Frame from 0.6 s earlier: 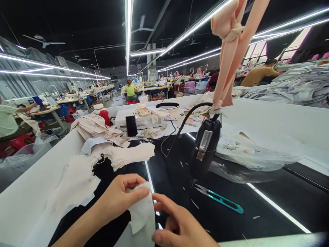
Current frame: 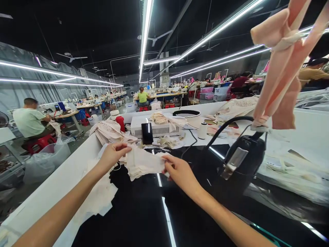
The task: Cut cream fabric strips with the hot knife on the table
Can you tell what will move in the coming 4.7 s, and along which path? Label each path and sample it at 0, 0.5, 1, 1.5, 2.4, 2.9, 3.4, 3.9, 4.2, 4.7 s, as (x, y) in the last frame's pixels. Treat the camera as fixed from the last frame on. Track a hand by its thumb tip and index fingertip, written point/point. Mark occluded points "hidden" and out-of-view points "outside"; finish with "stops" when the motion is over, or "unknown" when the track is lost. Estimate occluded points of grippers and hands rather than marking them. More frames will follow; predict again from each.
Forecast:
black hanging hot knife: (242, 165) (242, 165) (242, 165) (242, 165) (242, 165) (242, 165) (242, 165) (245, 159) (226, 165) (204, 165)
cream fabric piece: (144, 161) (148, 163) (149, 162) (151, 164) stops
cream fabric piece: hidden (94, 184) (94, 184) (90, 194) (164, 235) outside outside outside outside outside
left hand: (132, 147)/(131, 150) (131, 169)/(136, 170) (103, 164)/(102, 165) (103, 167)/(101, 173) (150, 197)/(149, 208) (164, 205)/(155, 220) (175, 227)/(180, 226) (196, 246)/(197, 238) (194, 246)/(192, 233) outside/(191, 236)
right hand: (167, 163)/(157, 160) (162, 162)/(155, 161) (166, 172)/(154, 173) (147, 195)/(139, 194) (151, 219)/(157, 220) outside outside (235, 178)/(225, 159) (207, 175)/(209, 162) (190, 175)/(191, 163)

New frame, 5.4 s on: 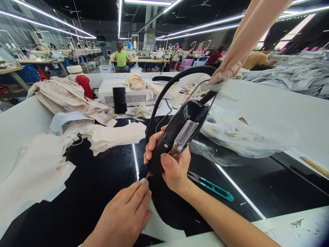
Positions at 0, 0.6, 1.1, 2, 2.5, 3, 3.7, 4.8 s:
black hanging hot knife: (179, 134) (177, 132) (178, 134) (174, 136) (170, 139) (225, 152) (221, 155) (217, 154)
cream fabric piece: (155, 222) (156, 223) (156, 223) (155, 224) (154, 225) (137, 197) (118, 188) (117, 188)
left hand: (152, 207)/(151, 192) (151, 206)/(150, 192) (150, 206)/(151, 191) (148, 206)/(150, 191) (148, 204)/(150, 191) (134, 187)/(135, 170) (160, 218)/(161, 201) (159, 217)/(161, 201)
right hand: (161, 155)/(163, 134) (160, 152)/(164, 131) (157, 154)/(163, 134) (154, 155)/(159, 135) (150, 157)/(157, 139) (198, 169)/(196, 140) (195, 178)/(193, 152) (187, 171)/(188, 150)

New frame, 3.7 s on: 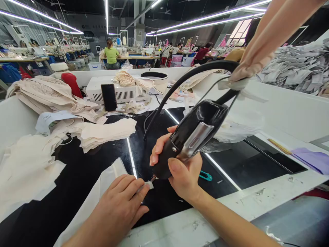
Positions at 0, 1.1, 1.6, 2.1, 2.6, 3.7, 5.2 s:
black hanging hot knife: (191, 137) (189, 136) (196, 142) (205, 145) (200, 140) (191, 140) (199, 149)
cream fabric piece: (109, 180) (108, 180) (108, 179) (114, 175) stops
left hand: (149, 201)/(150, 187) (148, 200)/(150, 187) (145, 199)/(150, 186) (143, 203)/(145, 193) (144, 202)/(148, 194) (143, 201)/(146, 193) (142, 201)/(145, 195)
right hand: (168, 157)/(170, 138) (163, 153)/(166, 136) (168, 161)/(171, 146) (179, 167)/(181, 138) (176, 158)/(178, 134) (165, 153)/(170, 133) (173, 169)/(176, 141)

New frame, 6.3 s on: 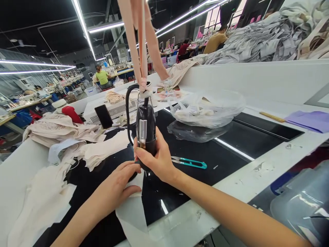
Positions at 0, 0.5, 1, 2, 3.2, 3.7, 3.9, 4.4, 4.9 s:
black hanging hot knife: (145, 132) (136, 134) (133, 138) (134, 137) (132, 140) (138, 140) (141, 140) (148, 140) (161, 147)
cream fabric piece: (133, 206) (129, 212) (130, 212) (130, 213) (131, 205) (131, 201) (131, 200) (131, 196) (134, 200)
left hand: (136, 186)/(141, 175) (136, 193)/(140, 175) (135, 193)/(140, 178) (134, 193)/(140, 177) (125, 213)/(130, 202) unknown
right hand: (133, 148)/(140, 139) (123, 153)/(132, 143) (119, 157)/(129, 146) (122, 158)/(130, 150) (114, 173)/(127, 142) unknown

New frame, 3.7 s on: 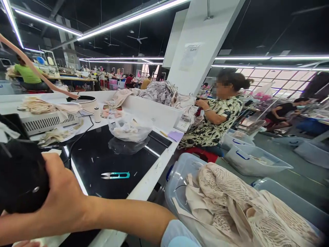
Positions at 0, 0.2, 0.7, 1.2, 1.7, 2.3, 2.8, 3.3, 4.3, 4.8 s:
black hanging hot knife: (55, 159) (58, 159) (68, 158) (78, 163) (73, 154) (51, 150) (56, 149) (59, 152) (56, 155) (62, 153)
cream fabric piece: outside outside (37, 244) outside outside outside outside outside outside outside

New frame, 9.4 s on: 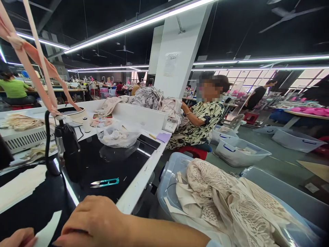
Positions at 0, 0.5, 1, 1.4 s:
cream fabric piece: hidden (25, 238) outside outside
right hand: outside/(65, 237) outside outside (13, 194)/outside

